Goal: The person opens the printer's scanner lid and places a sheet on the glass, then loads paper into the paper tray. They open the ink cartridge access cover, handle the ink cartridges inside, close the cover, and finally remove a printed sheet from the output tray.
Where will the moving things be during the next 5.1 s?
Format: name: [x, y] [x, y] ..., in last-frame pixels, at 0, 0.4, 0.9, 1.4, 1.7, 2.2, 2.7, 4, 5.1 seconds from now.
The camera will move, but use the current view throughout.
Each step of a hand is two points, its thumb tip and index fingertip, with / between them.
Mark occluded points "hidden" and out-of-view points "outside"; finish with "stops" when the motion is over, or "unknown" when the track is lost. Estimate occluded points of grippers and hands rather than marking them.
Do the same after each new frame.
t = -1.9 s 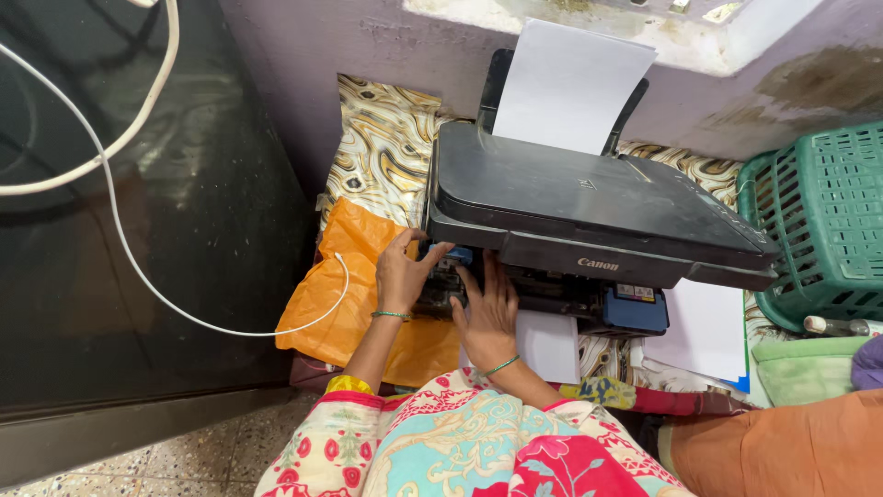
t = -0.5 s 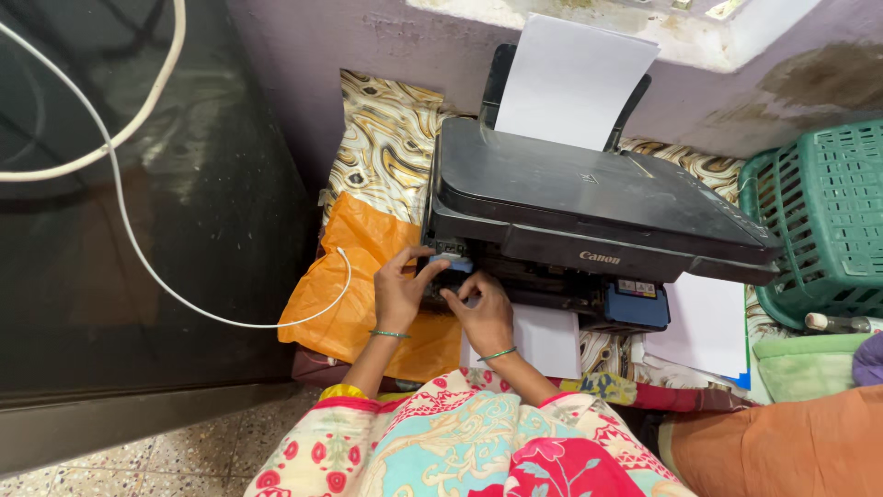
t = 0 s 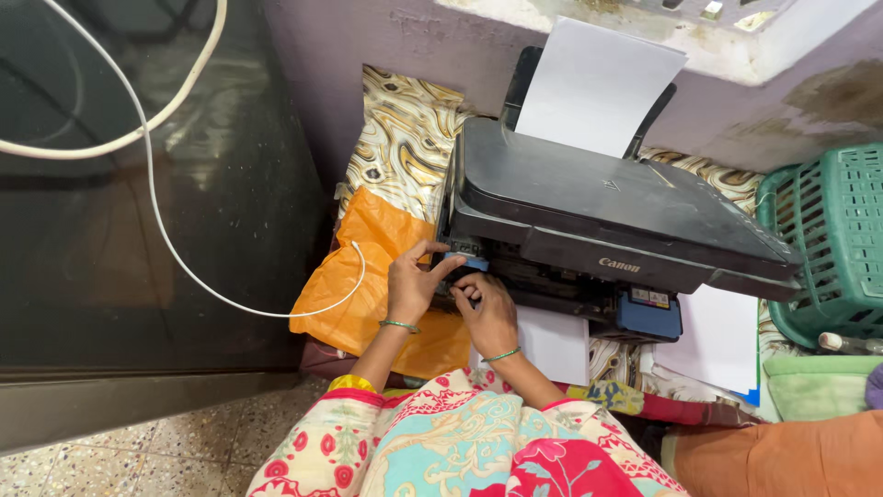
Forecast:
small blue ink tank cover with white label: [468, 262] [467, 262] [456, 280] stops
wide blue ink tank cover: [648, 318] [648, 318] [648, 318] [648, 318] [648, 318] [659, 319] [665, 305] [670, 307] [665, 313]
left hand: [461, 262]/[443, 252] [459, 261]/[442, 253] [450, 292]/[439, 263] [448, 290]/[456, 265] [553, 322]/[567, 309] [627, 330]/[628, 296] [646, 306]/[629, 289] [650, 308]/[631, 291] [641, 319]/[626, 295]
right hand: [453, 293]/[461, 289] [459, 294]/[460, 288] [473, 294]/[483, 289] [512, 327]/[505, 320] [629, 342]/[629, 325] [652, 333]/[674, 307] [682, 310]/[684, 298] [653, 325]/[650, 319] [672, 326]/[675, 321]

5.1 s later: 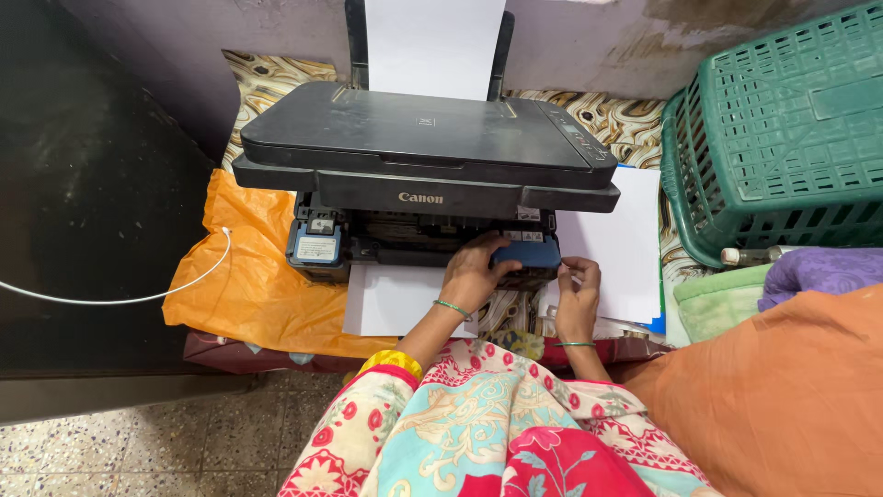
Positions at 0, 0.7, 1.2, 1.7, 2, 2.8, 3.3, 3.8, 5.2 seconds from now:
black Canon scanner unit (ink access cover): [421, 191] [421, 191] [421, 191] [421, 191] [421, 191] [421, 191] [420, 200] [418, 193] [431, 229]
left hand: [519, 266]/[505, 244] [513, 274]/[502, 246] [395, 229]/[401, 211] [453, 265]/[443, 223] [444, 236]/[439, 219] [298, 241]/[293, 195] [230, 175]/[253, 176] [221, 178]/[249, 176] [301, 191]/[301, 180]
right hand: [561, 268]/[566, 263] [550, 268]/[559, 260] [576, 261]/[575, 251] [466, 258]/[469, 224] [459, 231]/[465, 217] [575, 253]/[572, 234] [633, 201]/[617, 198] [629, 194]/[616, 186] [597, 222]/[584, 206]

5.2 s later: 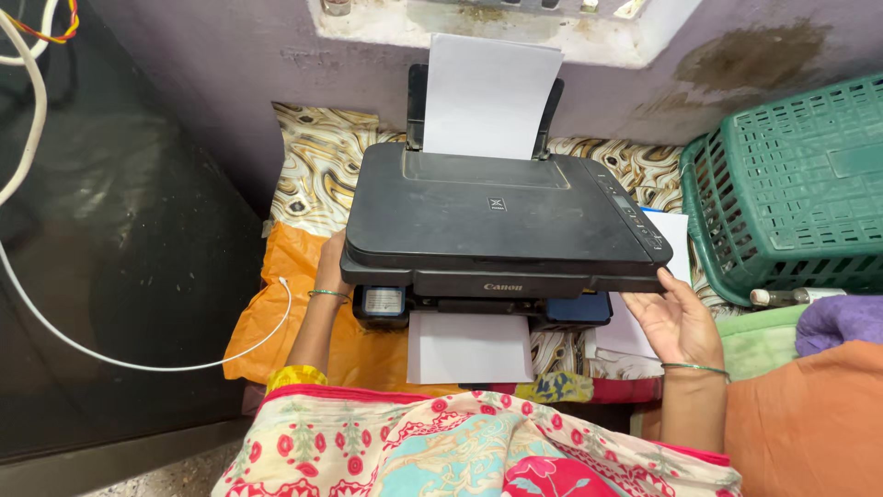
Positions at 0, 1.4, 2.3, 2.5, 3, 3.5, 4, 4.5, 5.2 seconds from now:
black Canon scanner unit (ink access cover): [502, 280] [488, 287] [482, 297] stops
black scanner lid: [498, 207] [498, 207] [498, 207] [479, 245] [465, 173] [486, 149] [490, 152] [486, 154] [487, 161]
white paper sheet: hidden hidden hidden hidden hidden [477, 210] [483, 214] [481, 244] [483, 246]
left hand: [366, 243]/[364, 231] [356, 278]/[351, 259] [353, 273]/[354, 249] [349, 271]/[354, 247] [426, 293]/[427, 267] [435, 295]/[445, 283] [463, 262]/[467, 235] [481, 316]/[469, 281] [490, 326]/[477, 287]
right hand: [664, 274]/[644, 256] [598, 300]/[612, 304] [498, 331]/[498, 282] [501, 323]/[495, 293] [547, 191]/[539, 168] [562, 166]/[550, 137] [558, 165]/[546, 140] [555, 165]/[544, 138] [556, 174]/[543, 150]

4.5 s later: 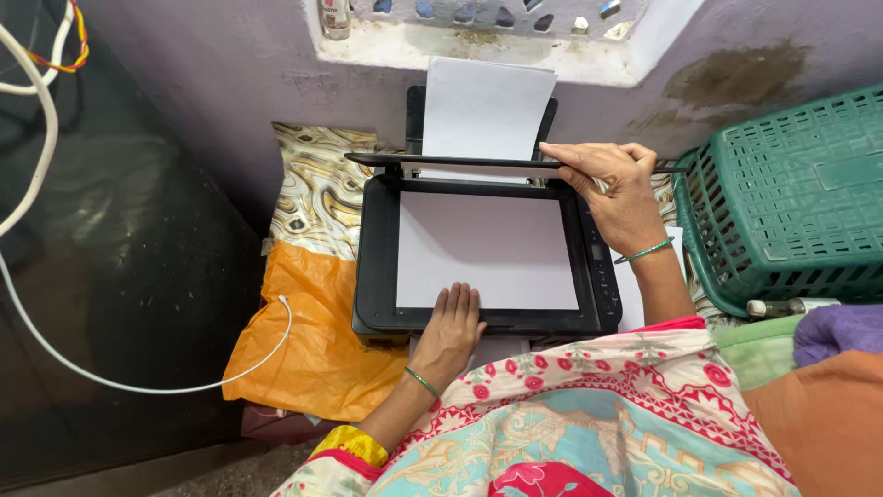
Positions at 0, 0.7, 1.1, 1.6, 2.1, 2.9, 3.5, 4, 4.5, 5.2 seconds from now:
black scanner lid: [490, 163] [491, 170] [492, 170] [489, 187] [487, 234] [490, 188] [503, 151] [501, 152] [500, 157] [500, 162]
left hand: [485, 325]/[472, 290] [494, 334]/[480, 295] [500, 328]/[483, 287] [433, 254]/[447, 244] [358, 273]/[362, 272] [329, 188]/[355, 199] [353, 160]/[364, 137] [359, 161]/[362, 136] [358, 166]/[363, 138] [359, 171]/[365, 146]
right hand: [557, 172]/[546, 147] [557, 182]/[545, 159] [558, 182]/[546, 161] [555, 210]/[538, 188] [538, 300]/[517, 276] [648, 270]/[679, 243] [528, 322]/[549, 281] [500, 300]/[514, 259] [480, 292]/[487, 253] [483, 295]/[491, 254]

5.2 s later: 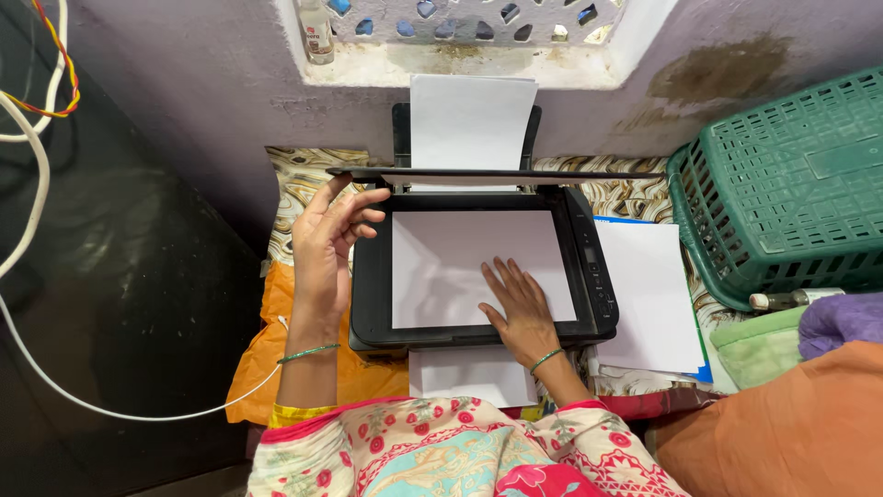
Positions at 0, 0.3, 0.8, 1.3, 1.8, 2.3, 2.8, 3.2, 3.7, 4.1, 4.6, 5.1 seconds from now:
black scanner lid: [486, 175] [485, 186] [484, 207] [484, 228] [478, 254] [475, 256] stops
white paper sheet: [477, 268] [471, 287] [471, 287] [471, 287] hidden hidden hidden hidden hidden hidden hidden hidden
left hand: [347, 195]/[354, 170] [341, 208]/[355, 185] [338, 240]/[358, 222] [344, 276]/[358, 256] [361, 318]/[355, 290] [369, 323]/[352, 302] [381, 320]/[349, 288] [437, 319]/[432, 275] [465, 347]/[455, 276] [454, 347]/[455, 275] [454, 340]/[449, 270] [459, 340]/[454, 272]
right hand: [482, 306]/[487, 264] [593, 254]/[580, 225] [707, 248]/[640, 216] [692, 284]/[629, 256] [607, 321]/[605, 306] [591, 329]/[597, 309] [581, 329]/[593, 315] [582, 323]/[593, 332] [573, 296]/[576, 276] [537, 180]/[549, 134] [623, 271]/[630, 249] [606, 366]/[637, 327]

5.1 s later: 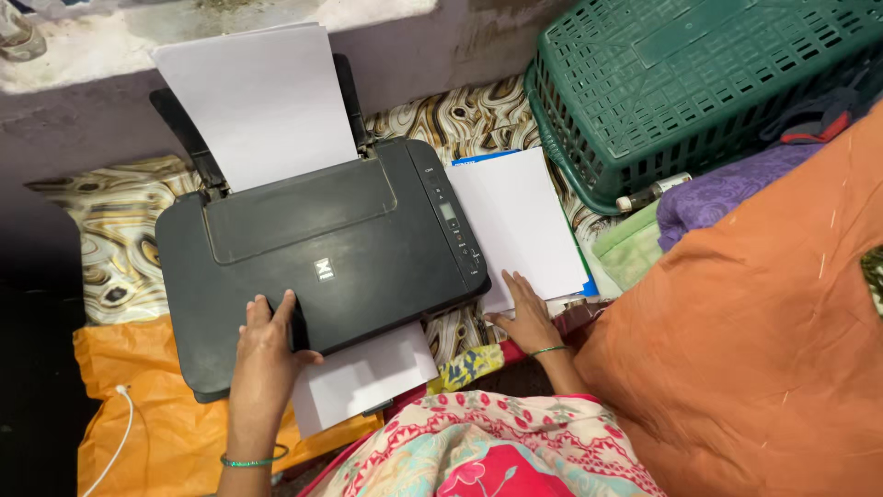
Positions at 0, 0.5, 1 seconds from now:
left hand: [317, 360]/[286, 290] [323, 354]/[292, 289] [526, 317]/[521, 297]
right hand: [487, 318]/[507, 271] [504, 298]/[505, 292] [521, 290]/[524, 287]

